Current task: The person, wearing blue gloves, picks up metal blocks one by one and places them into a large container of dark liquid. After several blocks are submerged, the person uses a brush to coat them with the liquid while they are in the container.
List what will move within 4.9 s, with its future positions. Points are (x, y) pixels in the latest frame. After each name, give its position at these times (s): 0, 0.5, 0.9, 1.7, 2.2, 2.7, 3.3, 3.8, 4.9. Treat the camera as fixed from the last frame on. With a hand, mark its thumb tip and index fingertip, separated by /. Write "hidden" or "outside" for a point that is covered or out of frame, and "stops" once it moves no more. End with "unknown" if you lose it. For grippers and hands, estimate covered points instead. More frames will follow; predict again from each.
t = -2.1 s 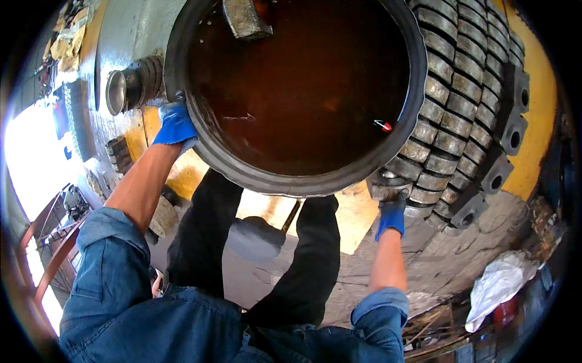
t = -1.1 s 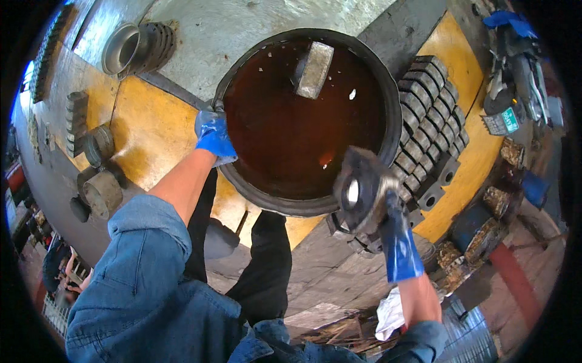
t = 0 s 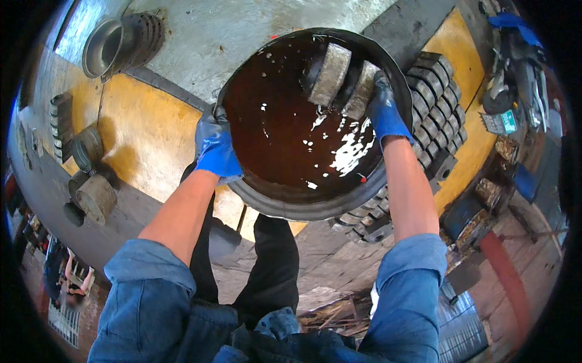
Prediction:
curved gray metal block: (346, 201) (346, 201) (346, 201) (339, 198) (344, 241) (378, 223) (378, 117) (380, 110) (378, 112)
left hand: (222, 107)/(224, 106) (226, 107)/(242, 103) (219, 105)/(230, 104) (209, 104)/(210, 103) (211, 105)/(220, 99) (220, 106)/(222, 106) (221, 107)/(220, 111) (229, 109)/(238, 101) (209, 99)/(208, 103)
right hand: (378, 71)/(369, 70) (421, 170)/(413, 163) (355, 214)/(344, 209) (345, 203)/(337, 194) (349, 244)/(345, 239) (395, 221)/(387, 209) (397, 98)/(382, 94) (390, 109)/(392, 104) (351, 189)/(342, 181)

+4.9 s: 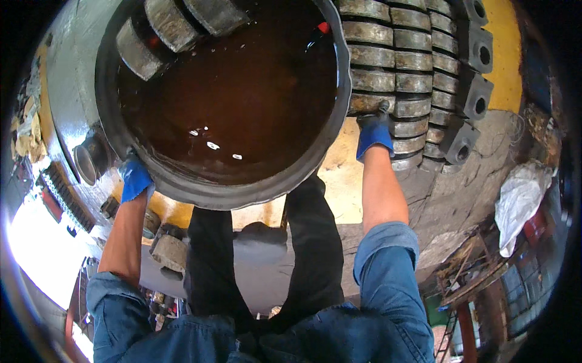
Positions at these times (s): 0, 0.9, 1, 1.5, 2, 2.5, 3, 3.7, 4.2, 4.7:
curved metal block: (371, 103) (379, 205) (370, 223) (149, 141) (127, 93) (134, 78) (128, 84) stops
curved metal block: (373, 81) (373, 81) (373, 81) (373, 81) (373, 81) (373, 81) (373, 81) (373, 81) (380, 81) (384, 147)
left hand: (129, 144)/(142, 142) (147, 138)/(157, 131) (154, 137)/(160, 134) (149, 143)/(147, 136) (145, 147)/(140, 138) (144, 147)/(140, 138) (166, 146)/(159, 134) (134, 147)/(140, 146) (137, 146)/(143, 141) (146, 145)/(151, 142)
right hand: (383, 105)/(367, 103) (395, 223)/(395, 215) (387, 237)/(387, 230) (160, 120)/(185, 125) (118, 69)/(145, 73) (135, 65)/(153, 58) (213, 44)/(217, 44) (394, 99)/(380, 97) (380, 87)/(366, 79) (391, 115)/(380, 115)

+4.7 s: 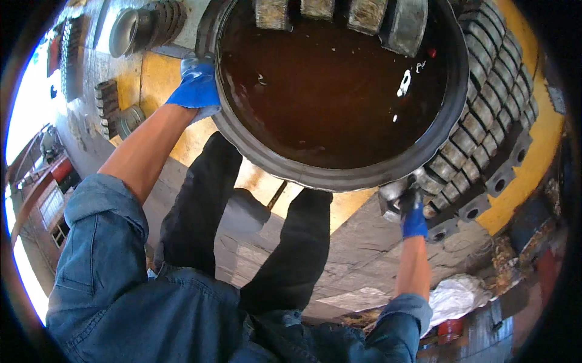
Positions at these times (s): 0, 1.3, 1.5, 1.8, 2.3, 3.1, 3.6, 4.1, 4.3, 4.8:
curved metal block: (397, 198) (244, 47) (251, 37) (245, 37) stops
curved metal block: (442, 138) (442, 138) (442, 138) (442, 138) (442, 138) (442, 138) (438, 134) (427, 144) (404, 174) (387, 252)
left hand: (215, 58)/(220, 59) (227, 60)/(222, 43) (227, 63)/(221, 45) (227, 61)/(223, 43) (224, 53)/(229, 44) (214, 54)/(223, 52) (199, 47)/(205, 44) (207, 53)/(212, 53) (210, 53)/(214, 54) (215, 53)/(217, 53)
right hand: (413, 179)/(405, 172) (260, 25)/(266, 40) (261, 14)/(268, 27) (258, 21)/(271, 32) (276, 39)/(292, 55) (417, 188)/(408, 179) (433, 138)/(425, 127) (425, 142)/(418, 133) (413, 162)/(407, 160) (391, 268)/(391, 267)

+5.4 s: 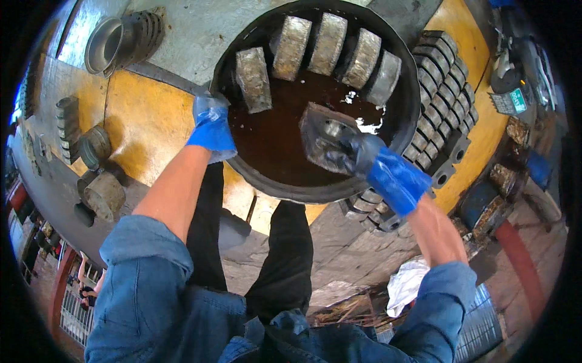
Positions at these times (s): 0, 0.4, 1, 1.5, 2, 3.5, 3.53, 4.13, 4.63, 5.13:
curved metal block: (329, 138) (314, 101) (321, 92) (334, 92) stops
curved metal block: (398, 139) (398, 139) (398, 139) (398, 139) (398, 139) (398, 139) (398, 139) (398, 139) (392, 134) (385, 142)
black paintbrush with red tip: hidden hidden hidden hidden (386, 82) (350, 55) stops
left hand: (217, 91)/(215, 89) (220, 95)/(219, 88) (224, 90)/(224, 82) (227, 83)/(233, 82) (219, 84)/(223, 83) (251, 101)/(234, 73) (266, 105)/(256, 77) (368, 107)/(391, 99) (352, 103)/(377, 92) (353, 104)/(375, 92)
right hand: (330, 145)/(324, 133) (312, 103)/(315, 96) (325, 86)/(323, 78) (393, 100)/(396, 97) (381, 95)/(381, 92) (386, 181)/(391, 174) (386, 187)/(390, 180) (383, 163)/(379, 157) (392, 130)/(385, 122) (388, 140)/(378, 132)

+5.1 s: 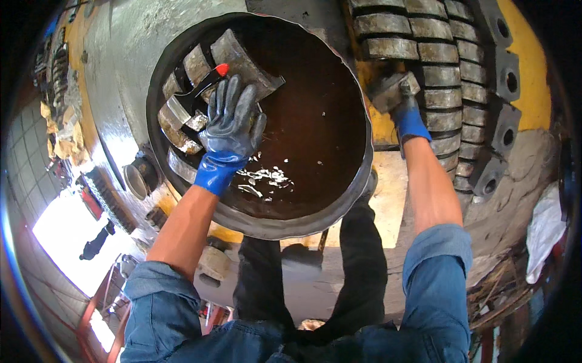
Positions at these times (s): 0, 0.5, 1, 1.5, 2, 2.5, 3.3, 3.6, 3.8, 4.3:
curved metal block: (394, 92) (405, 194) (361, 231) (301, 135) (317, 170) (316, 187) stops
curved metal block: (390, 49) (390, 49) (390, 49) (390, 49) (390, 49) (390, 49) (390, 49) (390, 49) (388, 49) (395, 86)
right hand: (406, 83)/(392, 82) (420, 183)/(423, 172) (403, 231)/(412, 209) (340, 115)/(330, 114) (344, 164)/(336, 156) (333, 195)/(326, 188) (421, 102)/(408, 98) (407, 49)/(395, 45) (403, 49)/(390, 45) (400, 74)/(395, 78)

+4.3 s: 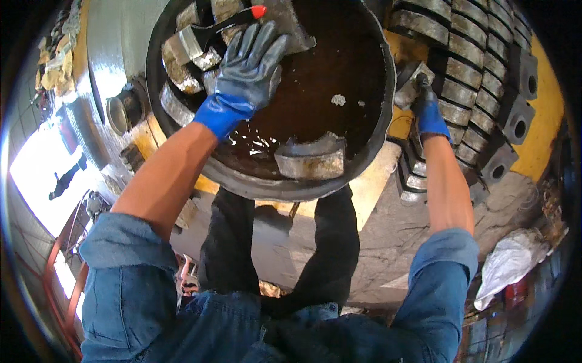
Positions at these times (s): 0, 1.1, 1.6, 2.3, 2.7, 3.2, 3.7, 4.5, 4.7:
curved metal block: (414, 84) (236, 235) (229, 167) (216, 149) (214, 156) (222, 162) stops
left hand: (275, 67)/(287, 38) (280, 66)/(291, 36) (280, 70)/(289, 42) (278, 73)/(289, 43) (279, 70)/(292, 44) (269, 68)/(287, 43) (264, 72)/(281, 44) (266, 80)/(285, 50) (267, 79)/(286, 50)
right hand: (421, 75)/(413, 77) (250, 262)/(252, 245) (221, 177)/(234, 168) (213, 150)/(225, 147) (226, 155)/(232, 149) (427, 198)/(426, 190) (418, 179)/(417, 177) (435, 26)/(422, 19) (432, 33)/(420, 27)

